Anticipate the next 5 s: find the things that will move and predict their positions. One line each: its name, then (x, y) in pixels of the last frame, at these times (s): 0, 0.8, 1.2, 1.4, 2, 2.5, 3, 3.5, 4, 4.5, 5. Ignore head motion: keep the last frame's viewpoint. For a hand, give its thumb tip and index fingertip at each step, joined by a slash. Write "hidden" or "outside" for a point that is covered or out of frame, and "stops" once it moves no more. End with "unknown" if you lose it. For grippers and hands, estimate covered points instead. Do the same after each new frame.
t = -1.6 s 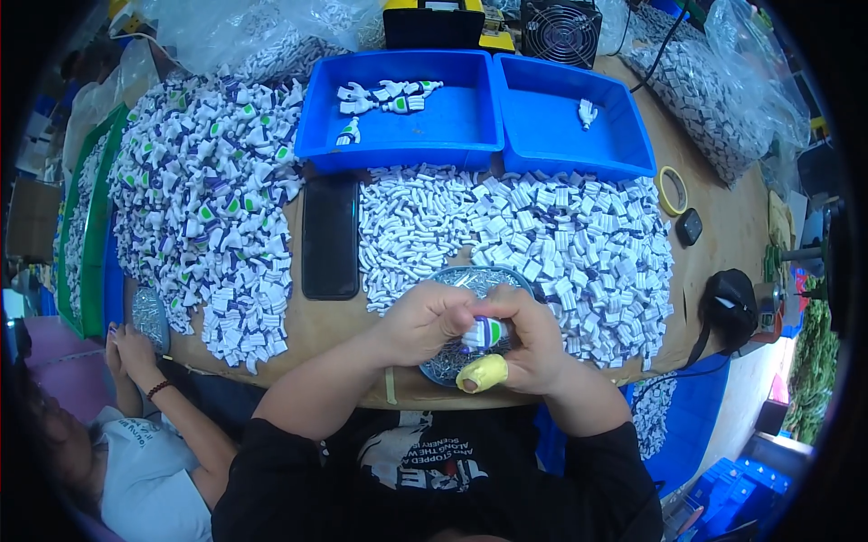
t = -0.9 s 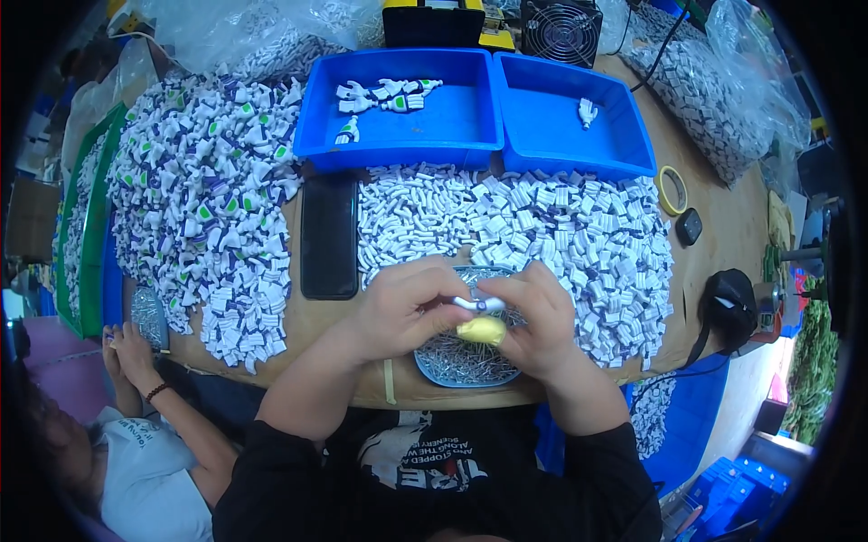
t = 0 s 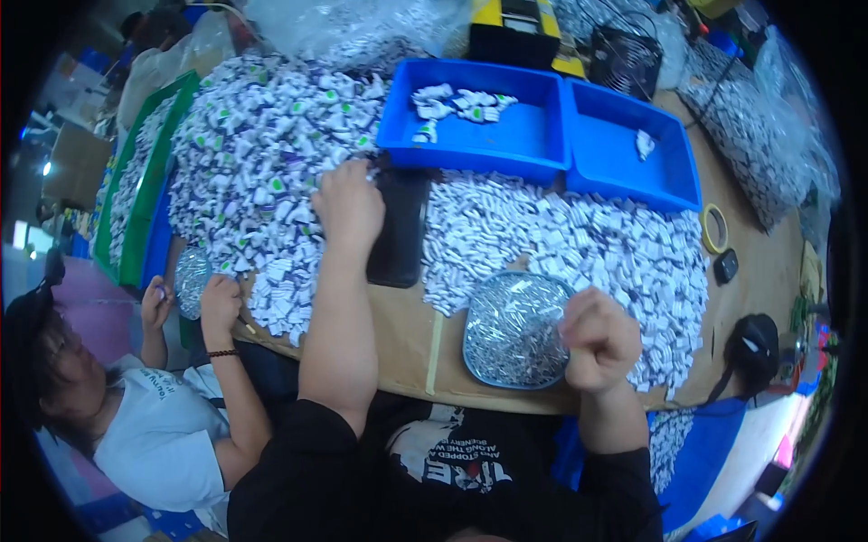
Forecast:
white toy torso with green and purple markings: hidden (424, 179) (536, 268) (537, 263) (541, 265) (533, 250) (532, 250) (534, 251) (539, 262) stops
left hand: (366, 186)/(362, 165) (421, 190)/(424, 169) (522, 280)/(520, 252) (524, 282)/(522, 264) (524, 283)/(525, 267) (521, 270)/(521, 250) (517, 265)/(517, 248) (521, 268)/(521, 251) (526, 283)/(525, 265) (526, 283)/(528, 264) (525, 288)/(529, 272)
right hand: (581, 335)/(572, 341) (519, 344)/(515, 331) (535, 340)/(527, 325) (538, 337)/(528, 321) (542, 324)/(530, 310) (520, 356)/(511, 326) (523, 345)/(523, 332) (520, 347)/(522, 334) (549, 296)/(553, 282) (543, 302)/(551, 290) (543, 304)/(554, 294)

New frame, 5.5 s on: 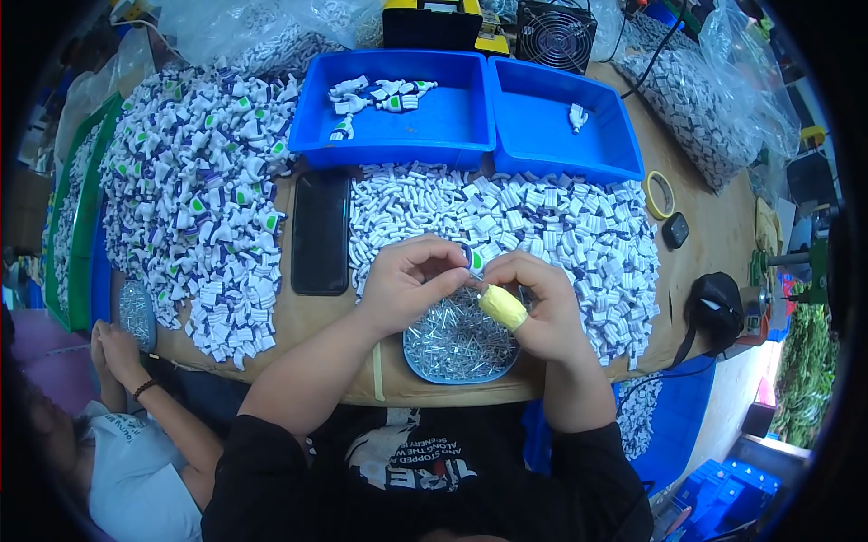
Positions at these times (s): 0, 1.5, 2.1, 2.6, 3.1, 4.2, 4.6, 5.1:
white toy torso with green and purple markings: (475, 259) (470, 254) (465, 252) (466, 253) (459, 250) (503, 236) (442, 205) (461, 255)
small metal pin: (476, 280) hidden hidden hidden hidden hidden hidden (486, 313)
left hand: (460, 278)/(463, 266) (454, 272)/(458, 256) (451, 269)/(453, 252) (450, 268)/(452, 253) (443, 270)/(443, 254) (480, 248)/(479, 236) (413, 221)/(413, 202) (454, 280)/(448, 267)
right hand: (489, 306)/(490, 288) (484, 314)/(457, 307) (538, 253)/(531, 316) (537, 265)/(523, 312) (482, 329)/(479, 322) (462, 364)/(473, 350) (499, 381)/(491, 368) (486, 330)/(495, 310)

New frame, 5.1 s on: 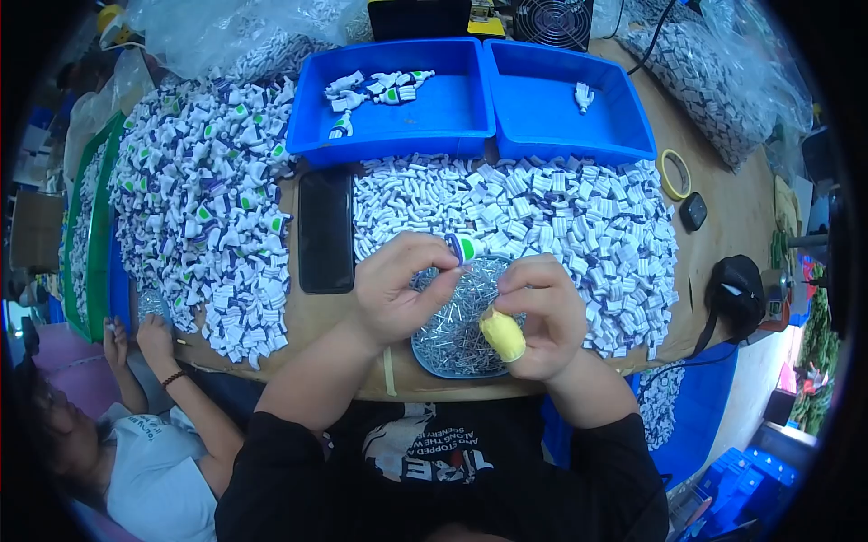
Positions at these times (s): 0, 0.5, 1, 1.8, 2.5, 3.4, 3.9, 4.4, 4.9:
white toy torso with green and purple markings: (462, 248) (472, 258) (468, 270) (567, 219) (559, 403) (430, 500) (475, 241) (471, 248) (467, 255)
small metal pin: (490, 308) (470, 283) (467, 295) hidden hidden hidden (456, 261) hidden hidden
square white ribbed toy piece: hidden hidden hidden hidden (497, 345) (384, 437) hidden hidden hidden
small white and purple toy limb: hidden hidden hidden hidden hidden (435, 235) (451, 246) (460, 238) (459, 243)
left hand: (457, 274)/(449, 261) (462, 281)/(459, 267) (461, 293)/(465, 283) (422, 240)/(419, 223) (425, 234)/(425, 225) (430, 247)/(432, 233) (422, 216)/(435, 232) (453, 252)/(447, 245) (458, 256)/(448, 247)
right hand: (490, 325)/(498, 304) (481, 303)/(483, 282) (473, 306)/(473, 243) (560, 235)/(575, 180) (524, 483)/(536, 362) (419, 523)/(380, 470) (477, 277)/(470, 220) (468, 275)/(459, 227) (466, 282)/(456, 235)

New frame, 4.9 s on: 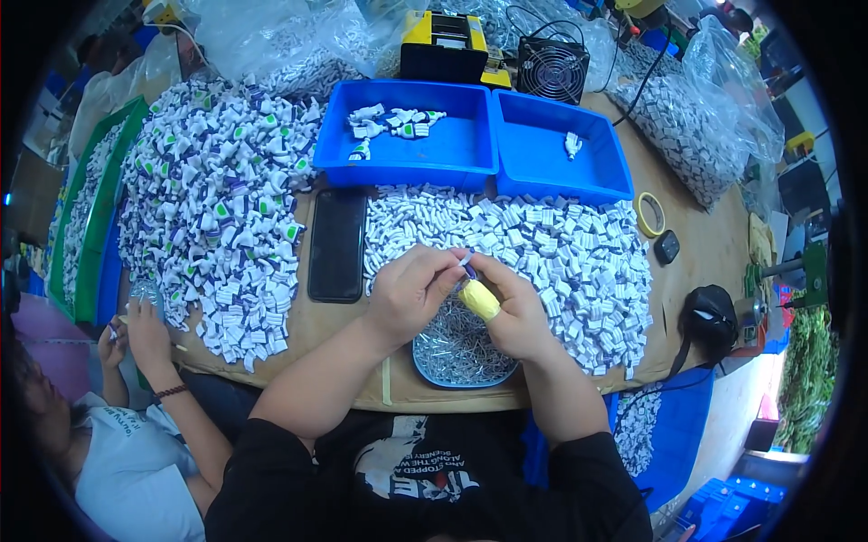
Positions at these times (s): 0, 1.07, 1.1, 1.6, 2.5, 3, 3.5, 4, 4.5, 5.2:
white toy torso with green and purple markings: (469, 272) (477, 274) (477, 274) (481, 278) (488, 271) (494, 269) (490, 275) (487, 292) (482, 298) (480, 286)
small white and purple toy limb: hidden (435, 287) (435, 287) (440, 290) (476, 238) (469, 246) (470, 265) (477, 273) (470, 280) (471, 261)
left hand: (464, 270)/(455, 262) (466, 280)/(469, 264) (467, 280)/(470, 265) (472, 281)/(477, 269) (470, 248)/(471, 244) (473, 260)/(483, 254) (474, 276)/(481, 259) (481, 283)/(488, 275) (475, 293)/(478, 284) (472, 273)/(480, 274)
right hand: (467, 296)/(460, 255) (472, 293)/(481, 259) (471, 293)/(482, 259) (474, 294)/(486, 263) (484, 294)/(494, 253) (500, 289)/(503, 247) (496, 284)/(490, 254) (492, 301)/(484, 266) (487, 305)/(477, 274) (475, 301)/(480, 266)

